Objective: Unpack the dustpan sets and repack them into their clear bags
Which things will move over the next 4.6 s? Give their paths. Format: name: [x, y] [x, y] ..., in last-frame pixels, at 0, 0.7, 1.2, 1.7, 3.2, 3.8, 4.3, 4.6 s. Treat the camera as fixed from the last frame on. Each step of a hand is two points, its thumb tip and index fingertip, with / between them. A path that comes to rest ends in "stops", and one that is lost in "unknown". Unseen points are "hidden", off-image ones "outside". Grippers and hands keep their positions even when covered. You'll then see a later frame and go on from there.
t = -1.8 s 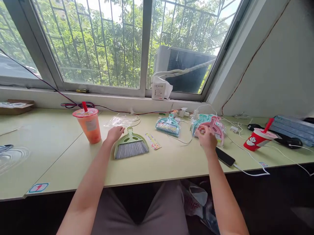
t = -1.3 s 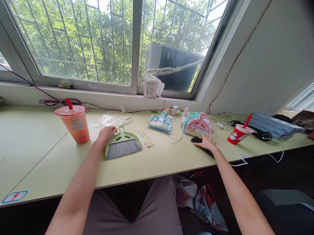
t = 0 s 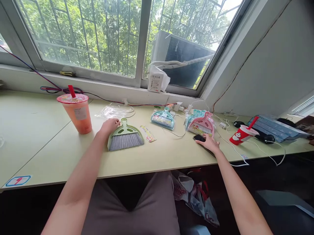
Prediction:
green dustpan: [125, 135] [125, 135] [125, 135] [125, 135] [125, 133] [136, 131] [133, 132] [122, 131]
green brush with gray bristles: [125, 137] [125, 137] [125, 137] [125, 137] [124, 135] [135, 131] stops
left hand: [119, 122]/[119, 126] [120, 122]/[119, 125] [120, 122]/[119, 125] [120, 123]/[119, 125] [126, 122]/[122, 125] [135, 119]/[135, 119] [133, 121]/[133, 118] [119, 120]/[121, 118]
right hand: [197, 139]/[202, 135] [199, 135]/[197, 131] [200, 134]/[197, 130] [198, 135]/[195, 128] [126, 127]/[129, 128] [136, 124]/[138, 127] [136, 122]/[137, 127] unknown

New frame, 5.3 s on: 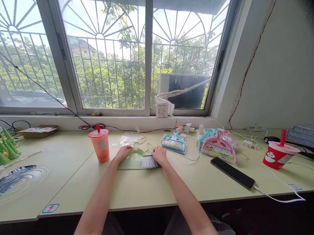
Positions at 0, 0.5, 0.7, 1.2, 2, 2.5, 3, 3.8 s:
green dustpan: [133, 159] [131, 158] [131, 158] [131, 158] [131, 158] [129, 151] [130, 146] [142, 160]
green brush with gray bristles: [151, 159] [153, 161] [153, 161] [153, 160] [152, 161] [153, 161] [143, 158] [142, 160]
left hand: [132, 149]/[133, 149] [125, 150]/[129, 148] [128, 148]/[129, 148] [127, 146]/[127, 147] [128, 148]/[128, 149] [122, 143]/[122, 144] [125, 138]/[125, 138] [143, 150]/[144, 151]
right hand: [154, 151]/[153, 152] [159, 153]/[156, 151] [158, 152]/[156, 151] [159, 148]/[156, 149] [157, 152]/[155, 151] [156, 152]/[155, 152] [147, 148]/[146, 147] [145, 151]/[145, 151]

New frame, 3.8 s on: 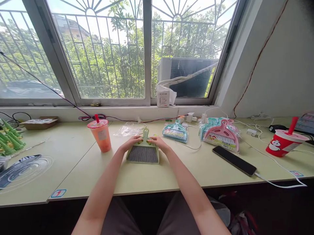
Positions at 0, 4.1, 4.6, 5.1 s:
green dustpan: [143, 149] [145, 150] [143, 148] [138, 144]
green brush with gray bristles: [143, 149] [145, 151] [142, 148] [137, 145]

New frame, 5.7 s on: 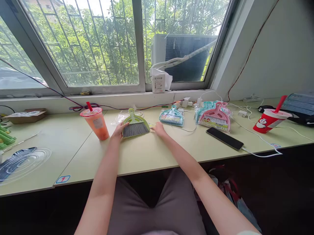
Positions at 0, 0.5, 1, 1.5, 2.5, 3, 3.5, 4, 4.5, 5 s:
green dustpan: [134, 126] [133, 125] [141, 127] [138, 124] [142, 121] [143, 119] [145, 119] [146, 121] stops
green brush with gray bristles: [134, 127] [133, 126] [140, 128] [138, 124] [143, 121] [143, 119] [145, 119] [146, 121] stops
colorful paper label: [152, 128] [155, 126] [149, 120] [142, 125] [145, 125] [146, 125] [148, 123] [148, 125] stops
left hand: [130, 123]/[130, 120] [129, 124]/[127, 121] [139, 125]/[134, 122] [138, 123]/[134, 122] [141, 125]/[138, 121] [142, 126]/[139, 117] [132, 119]/[136, 119] [131, 125]/[130, 127] [137, 128]/[136, 122] [132, 126]/[126, 120]
right hand: [152, 129]/[154, 127] [155, 132]/[157, 125] [151, 122]/[149, 123] [148, 126]/[148, 126] [146, 127]/[148, 130] [149, 125]/[150, 123] [150, 123]/[152, 122] [150, 125]/[153, 124] stops

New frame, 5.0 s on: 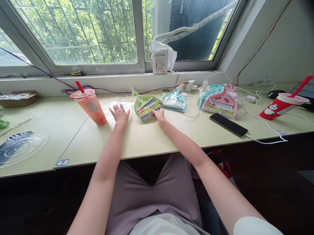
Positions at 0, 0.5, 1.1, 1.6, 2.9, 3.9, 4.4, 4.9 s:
green dustpan: [146, 107] [147, 107] [144, 111] [145, 109] [146, 103] [146, 102] [145, 101] [146, 103]
green brush with gray bristles: [147, 107] [148, 107] [145, 111] [146, 109] [147, 103] [147, 102] [146, 101] [147, 103]
clear plastic bag: [121, 106] [123, 112] [118, 109] [117, 98] [132, 91] [137, 90] stops
left hand: [129, 110]/[123, 104] [117, 110]/[118, 111] [125, 113]/[126, 113] [123, 106]/[126, 103] [135, 102]/[130, 97] [144, 107]/[143, 103] [142, 107]/[140, 103] [146, 110]/[142, 103]
right hand: [151, 110]/[154, 108] [152, 109]/[154, 108] [150, 111]/[151, 109] [152, 110]/[154, 107] [151, 106]/[154, 104] [151, 106]/[155, 104] [151, 106]/[154, 103] [152, 107]/[154, 101]

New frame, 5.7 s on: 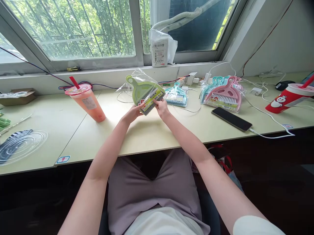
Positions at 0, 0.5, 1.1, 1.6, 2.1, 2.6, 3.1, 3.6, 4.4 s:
green dustpan: [147, 95] [148, 94] [148, 94] [150, 91] [148, 93] [149, 93] [149, 94] [146, 95] [136, 99]
green brush with gray bristles: [148, 95] [149, 95] [149, 94] [151, 91] [149, 93] [150, 93] [150, 94] [147, 95] [136, 100]
colorful paper label: [151, 100] [152, 100] [153, 99] [155, 97] [153, 97] [153, 98] [154, 98] [150, 101] [138, 104]
clear plastic bag: [140, 84] [144, 85] [145, 85] [149, 84] [148, 86] [149, 87] [150, 87] [147, 90] [137, 98]
left hand: [145, 103]/[147, 101] [146, 103]/[147, 100] [145, 100]/[147, 99] [148, 100]/[150, 99] [148, 103]/[147, 101] [148, 104]/[147, 101] [150, 104]/[148, 101] [145, 105]/[145, 101] [128, 105]/[129, 103]
right hand: [152, 99]/[156, 96] [152, 96]/[158, 92] [153, 97]/[158, 91] [155, 96]/[160, 88] [154, 97]/[158, 90] [154, 97]/[158, 92] [155, 98]/[158, 93] [155, 97]/[157, 95] [151, 101]/[150, 95]

